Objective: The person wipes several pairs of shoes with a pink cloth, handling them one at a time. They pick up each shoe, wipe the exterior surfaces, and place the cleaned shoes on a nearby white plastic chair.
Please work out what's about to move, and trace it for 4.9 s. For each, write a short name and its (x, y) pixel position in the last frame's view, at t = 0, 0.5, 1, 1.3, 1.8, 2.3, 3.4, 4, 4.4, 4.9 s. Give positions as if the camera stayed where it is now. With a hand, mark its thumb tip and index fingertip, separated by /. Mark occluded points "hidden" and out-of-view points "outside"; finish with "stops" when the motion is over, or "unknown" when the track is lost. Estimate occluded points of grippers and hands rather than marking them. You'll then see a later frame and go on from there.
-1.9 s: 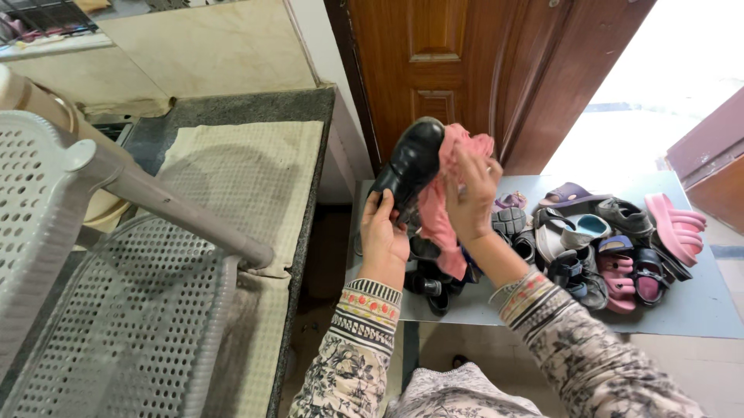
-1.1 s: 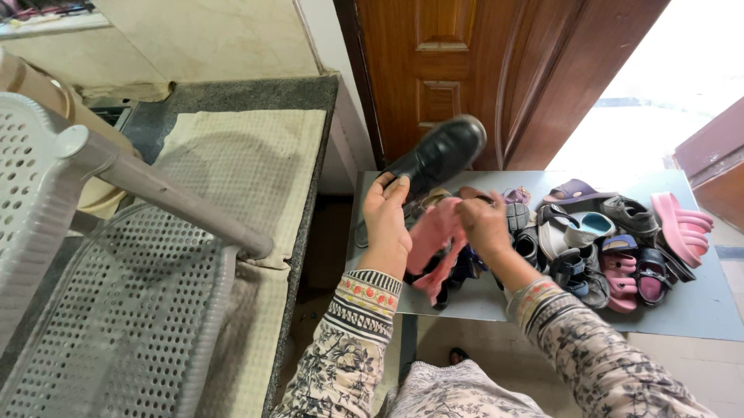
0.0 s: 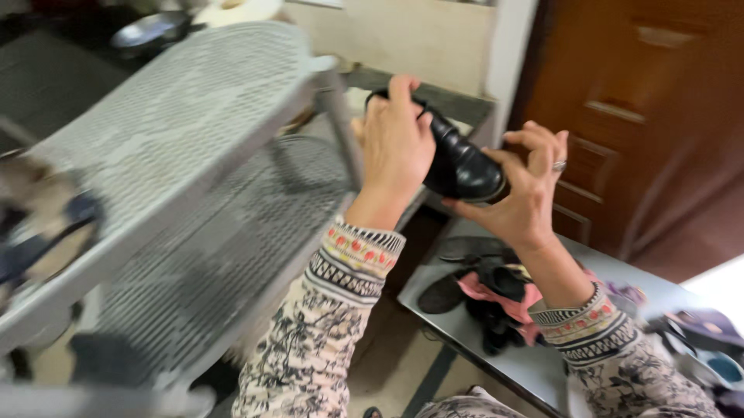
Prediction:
polished black leather shoe: (448, 153) (251, 112) (164, 102) (170, 120) (187, 133) (162, 138) hidden hidden hidden hidden
left hand: (426, 118)/(415, 83) (235, 50)/(215, 5) (156, 59)/(147, 29) (163, 81)/(153, 53) (158, 82)/(151, 63) (288, 124)/(276, 87) (712, 246)/(713, 196) outside outside (720, 291)/(734, 258)
right hand: (453, 202)/(486, 157) (266, 159)/(308, 117) (178, 155)/(213, 117) (188, 163)/(223, 131) (184, 166)/(223, 131) (306, 169)/(317, 115) outside outside outside (674, 361)/(684, 357)

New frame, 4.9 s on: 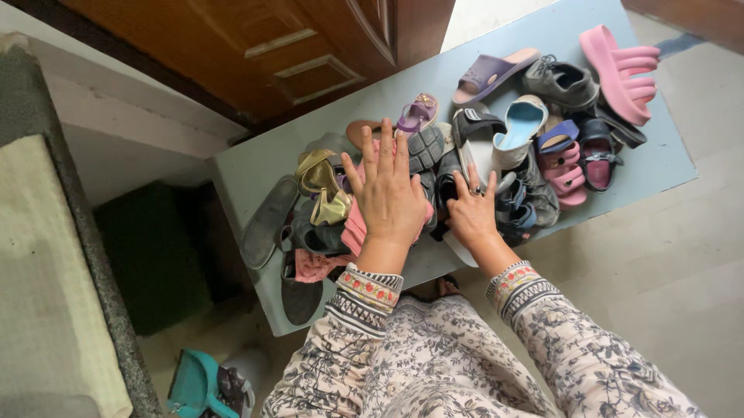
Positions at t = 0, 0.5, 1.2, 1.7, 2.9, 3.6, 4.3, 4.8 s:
pink cloth: (355, 230) (355, 230) (355, 230) (384, 189) (327, 227) (239, 196) (276, 222) (291, 235)
black shoe with maroon insole: (448, 183) (454, 177) (450, 174) (448, 174) (443, 181) (479, 151) (460, 170) (425, 187)
left hand: (418, 180)/(400, 133) (420, 189)/(404, 146) (411, 220)/(409, 195) (392, 207)/(391, 196) (270, 207)/(267, 211) (176, 125)/(180, 118) (253, 185)/(258, 193) (285, 235)/(285, 231)
right hand: (450, 220)/(453, 208) (469, 230)/(471, 223) (448, 225)/(440, 210) (432, 237)/(427, 207) (455, 204)/(466, 185) (470, 212)/(468, 203) (458, 214)/(450, 196) (414, 245)/(409, 237)

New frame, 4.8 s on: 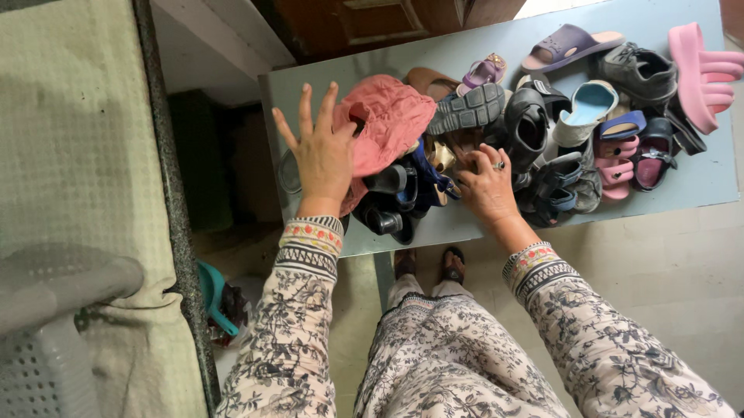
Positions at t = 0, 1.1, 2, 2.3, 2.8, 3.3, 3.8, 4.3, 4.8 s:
pink cloth: (384, 122) (375, 123) (295, 152) (309, 162) (272, 165) (264, 135) (272, 138) (301, 144) (323, 153)
black shoe with blue insole: (407, 186) (407, 186) (407, 186) (397, 191) (420, 192) (417, 192) (424, 110) (401, 139) (392, 148)
navy blue sandal with tan insole: (430, 172) (458, 145) (423, 135) (431, 136) stops
left hand: (356, 137)/(357, 133) (342, 158)/(339, 162) (253, 137)/(248, 136) (283, 169)/(277, 171) (224, 152)/(219, 152) (166, 88)/(164, 93) (180, 79)/(186, 98) (249, 116)/(251, 129) (297, 140)/(298, 152)
right hand: (463, 188)/(460, 178) (484, 149)/(488, 141) (435, 178)/(438, 171) (403, 217)/(400, 203) (437, 190)/(434, 186) (434, 199)/(431, 194) (440, 134)/(440, 123) (420, 153)/(414, 149) (423, 192)/(411, 186)

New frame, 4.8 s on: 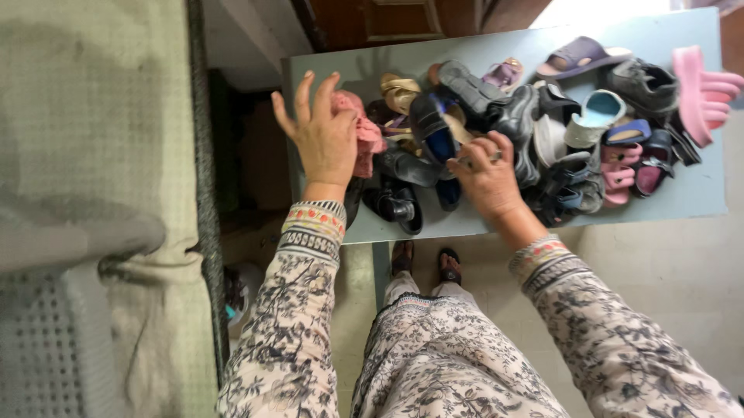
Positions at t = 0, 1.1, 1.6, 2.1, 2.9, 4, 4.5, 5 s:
pink cloth: (360, 130) (375, 133) stops
black shoe with blue insole: (432, 128) hidden (491, 170) stops
white clog with light blue insole: (595, 117) (595, 117) (595, 117) (595, 117) (595, 117) (691, 100) (640, 119) (635, 117)
white slide with black strap: (551, 122) (551, 122) (551, 122) (551, 122) (551, 122) (551, 122) (573, 83) (595, 63)
left hand: (352, 108)/(349, 119) (478, 142)/(483, 123) (547, 148)/(553, 129) (562, 150)/(565, 133) (548, 149)/(549, 126) (565, 155)/(562, 158) (579, 110)/(581, 101) (611, 92)/(620, 76)
right hand: (459, 172)/(449, 165) (506, 192)/(509, 173) (581, 196)/(594, 178) (616, 192)/(628, 175) (617, 173)/(634, 142) (712, 118)/(724, 111) (680, 141)/(676, 124) (587, 172)/(590, 138)

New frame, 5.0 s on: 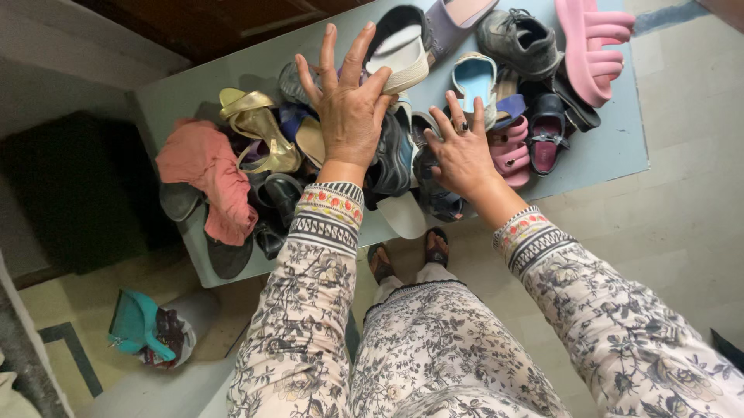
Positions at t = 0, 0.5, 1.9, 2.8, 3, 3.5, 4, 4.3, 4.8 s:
white slide with black strap: (398, 51) (343, 75) (284, 156) (289, 152) stops
black chunky sneaker: (393, 157) (393, 157) (391, 121) (428, 97) stops
gray and blue velcro sandal: (298, 84) (298, 84) (298, 84) (298, 84) (298, 84) (298, 84) (298, 84) (307, 87) (355, 125)
gray and blue velcro sandal: (437, 188) (441, 180) (432, 221) (431, 193) (440, 183) (440, 180) (434, 187) (430, 191) (425, 198)
left hand: (399, 94)/(396, 76) (343, 136)/(337, 117) (263, 231)/(253, 218) (378, 211)/(369, 204) (392, 202)/(381, 194) (394, 190)/(396, 190) (364, 191)/(365, 175) (308, 189)/(304, 170) (308, 192)/(303, 175)
right hand: (436, 172)/(428, 135) (456, 139)/(454, 135) (400, 158)/(399, 151) (417, 186)/(416, 181) (436, 171)/(434, 163) (442, 159)/(437, 150) (363, 142)/(360, 111) (352, 114)/(357, 101) (403, 110)/(409, 110)

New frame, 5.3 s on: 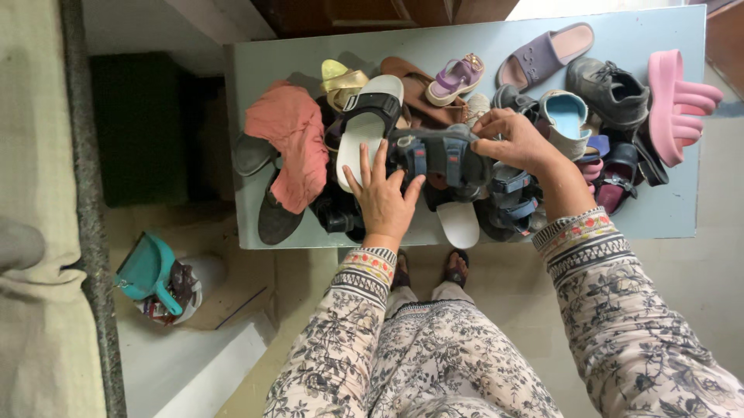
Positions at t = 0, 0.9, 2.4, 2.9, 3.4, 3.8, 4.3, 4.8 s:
pink cloth: (291, 137) (291, 137) (303, 80) (310, 85) (337, 66) (326, 121) (256, 131) (294, 111)
gray and blue velcro sandal: (439, 160) (276, 239) (208, 185) (214, 155) (258, 170) (290, 197) (300, 201) (218, 167)
left hand: (421, 179)/(404, 177) (264, 259)/(255, 265) (176, 223)/(168, 236) (213, 215)/(207, 212) (215, 224)/(202, 226) (250, 246)/(234, 240) (243, 233)/(230, 227) (181, 216)/(174, 218)
right hand: (477, 149)/(475, 143) (313, 186)/(303, 151) (333, 94)/(325, 74) (281, 195)/(241, 159) (340, 105)/(322, 86) (313, 177)/(294, 150) (252, 241)/(223, 220) (296, 189)/(265, 187)

